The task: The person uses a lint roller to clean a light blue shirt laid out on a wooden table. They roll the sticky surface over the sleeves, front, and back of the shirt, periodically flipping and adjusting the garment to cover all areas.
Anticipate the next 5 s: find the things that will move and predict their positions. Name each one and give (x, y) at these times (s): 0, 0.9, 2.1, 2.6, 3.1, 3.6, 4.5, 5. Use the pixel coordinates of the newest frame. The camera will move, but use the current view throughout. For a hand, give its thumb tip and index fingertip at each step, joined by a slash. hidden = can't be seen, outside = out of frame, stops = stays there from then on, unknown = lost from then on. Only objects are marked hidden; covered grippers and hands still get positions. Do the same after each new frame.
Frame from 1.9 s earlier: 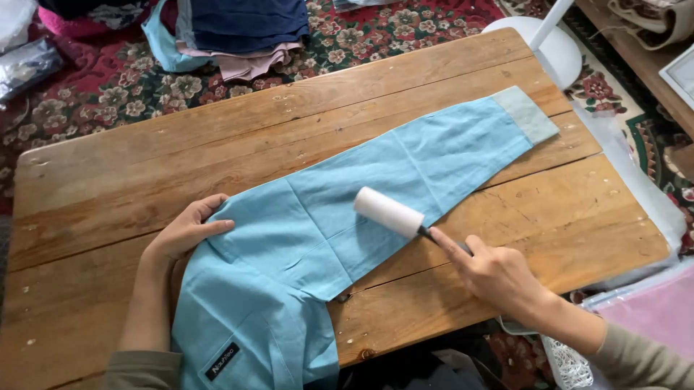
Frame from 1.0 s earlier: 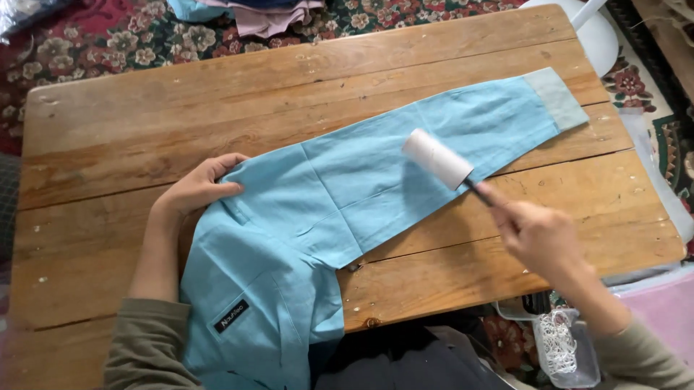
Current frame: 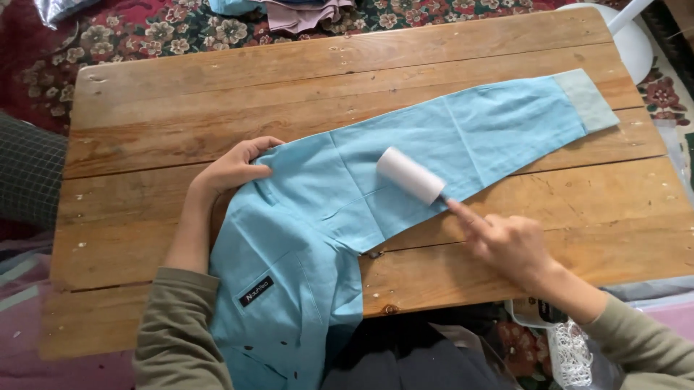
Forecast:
white lint roller with dark handle: (421, 182) (466, 186) (450, 155) (538, 86) (405, 106) (362, 189) (299, 145) (369, 232)
light blue button-up shirt: (342, 204) (341, 201) (335, 200) (328, 205) (328, 206) (315, 231) (308, 231) (306, 234)
left hand: (271, 174)/(289, 154) (270, 170)/(290, 151) (266, 171)/(290, 149) (266, 171)/(289, 151) (266, 169)/(287, 147) (251, 162)/(260, 135) (233, 160)/(237, 109) (235, 162)/(242, 114)
right hand: (471, 227)/(448, 205) (495, 242)/(495, 213) (499, 195)/(485, 177) (570, 130)/(574, 108) (463, 98)/(437, 90) (409, 145)/(380, 155) (367, 118)/(323, 122) (436, 208)/(398, 205)

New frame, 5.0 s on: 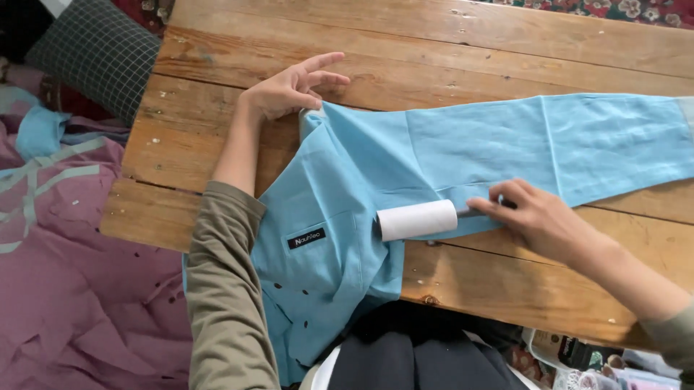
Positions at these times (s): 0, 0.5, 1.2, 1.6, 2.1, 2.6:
white lint roller with dark handle: (429, 219) (505, 167) (489, 211) (669, 142) outside outside
light blue button-up shirt: (367, 200) (377, 196) (385, 188) (387, 185) (389, 182) (388, 179)
left hand: (322, 106)/(342, 57) (322, 106)/(348, 65) (322, 110)/(349, 71) stops
right hand: (510, 218)/(473, 202) (556, 229)/(548, 193) (533, 271)/(524, 240) (677, 203)/(683, 177) outside outside

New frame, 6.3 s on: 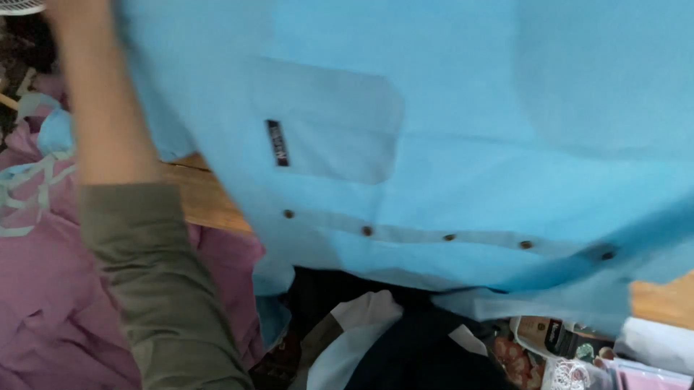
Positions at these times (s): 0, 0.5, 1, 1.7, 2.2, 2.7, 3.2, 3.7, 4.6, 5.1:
white lint roller with dark handle: hidden hidden (620, 126) hidden hidden (657, 111) (556, 111) (467, 110) (400, 54) (333, 132)
light blue button-up shirt: hidden (461, 163) (453, 171) (452, 155) (461, 152) (452, 157) (464, 166) (454, 164) (433, 143) (435, 167)

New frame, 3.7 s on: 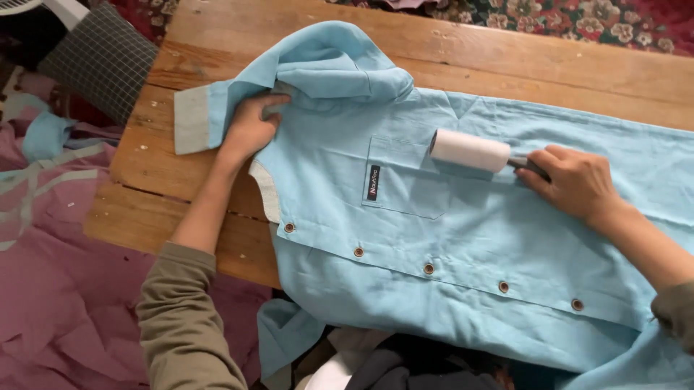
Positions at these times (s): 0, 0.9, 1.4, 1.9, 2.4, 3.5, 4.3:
white lint roller with dark handle: (483, 154) (412, 90) (336, 179) (333, 84) (308, 128) (351, 184) (315, 236)
light blue button-up shirt: (466, 214) (447, 204) (447, 223) (418, 206) (429, 207) (437, 236) (439, 218)
left hand: (276, 115)/(292, 97) (257, 152)/(265, 100) (256, 136)/(266, 97) (246, 172)/(262, 115) (245, 150)/(248, 134) (261, 113)/(265, 94) (260, 109)/(264, 93)
right hand: (523, 171)/(540, 166) (454, 104)/(438, 90) (390, 170)/(372, 160) (371, 92)/(366, 80) (351, 127)/(347, 123) (408, 185)/(383, 176) (368, 248)/(356, 235)

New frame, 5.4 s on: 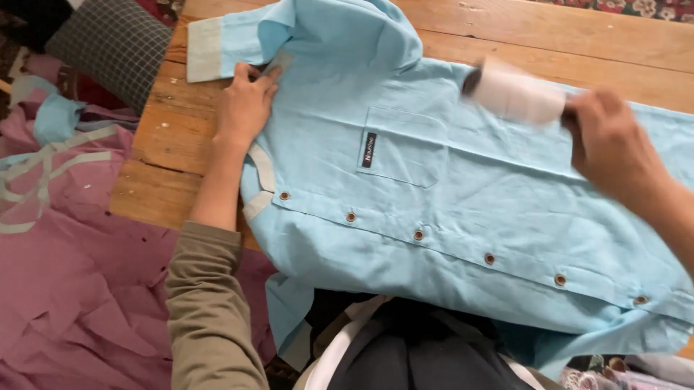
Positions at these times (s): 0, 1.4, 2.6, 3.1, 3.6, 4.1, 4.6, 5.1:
white lint roller with dark handle: (526, 96) (599, 223) outside outside outside outside outside outside
light blue button-up shirt: (455, 195) (448, 196) (446, 190) (437, 190) (442, 187) (433, 162) (442, 163) (448, 167)
left hand: (274, 87)/(280, 71) (268, 88)/(273, 70) (249, 93)/(256, 73) (233, 96)/(241, 77) (231, 98)/(239, 79) (211, 42)/(227, 27) (214, 85)/(186, 60) (222, 113)/(206, 81)
right hand: (570, 127)/(563, 117) (672, 248)/(640, 230) (691, 244)/outside (670, 212)/outside (685, 220)/outside outside (677, 195)/(693, 204) outside

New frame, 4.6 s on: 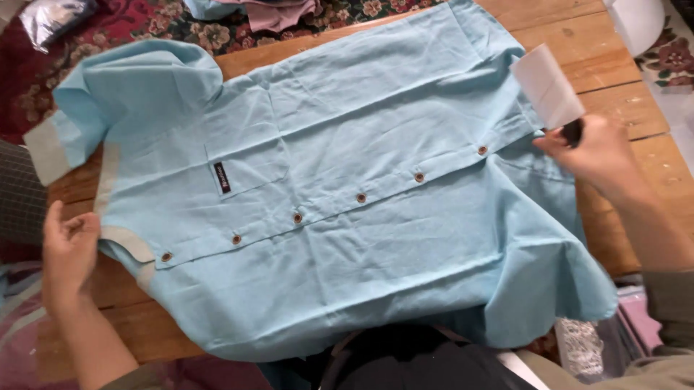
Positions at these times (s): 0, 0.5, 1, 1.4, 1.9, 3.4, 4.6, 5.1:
white lint roller with dark handle: (552, 95) (584, 83) (543, 77) (574, 60) (543, 87) (561, 89) outside (584, 160)
light blue button-up shirt: (331, 195) (341, 195) (340, 198) (341, 198) (341, 199) (332, 198) (331, 168) (322, 168)
left hand: (94, 214)/(60, 202) (114, 234)/(88, 212) (114, 232)/(98, 218) (117, 233)/(102, 219) (119, 234)/(104, 220) (120, 266)/(101, 240) (118, 227)/(64, 208) (125, 234)/(70, 211)
right hand: (539, 137)/(557, 139) (582, 132)/(605, 139) (545, 113)/(566, 113) (586, 100)/(603, 93) (568, 125)/(576, 117) (553, 141)/(569, 143) (566, 30)/(595, 15) (561, 201)/(589, 215)

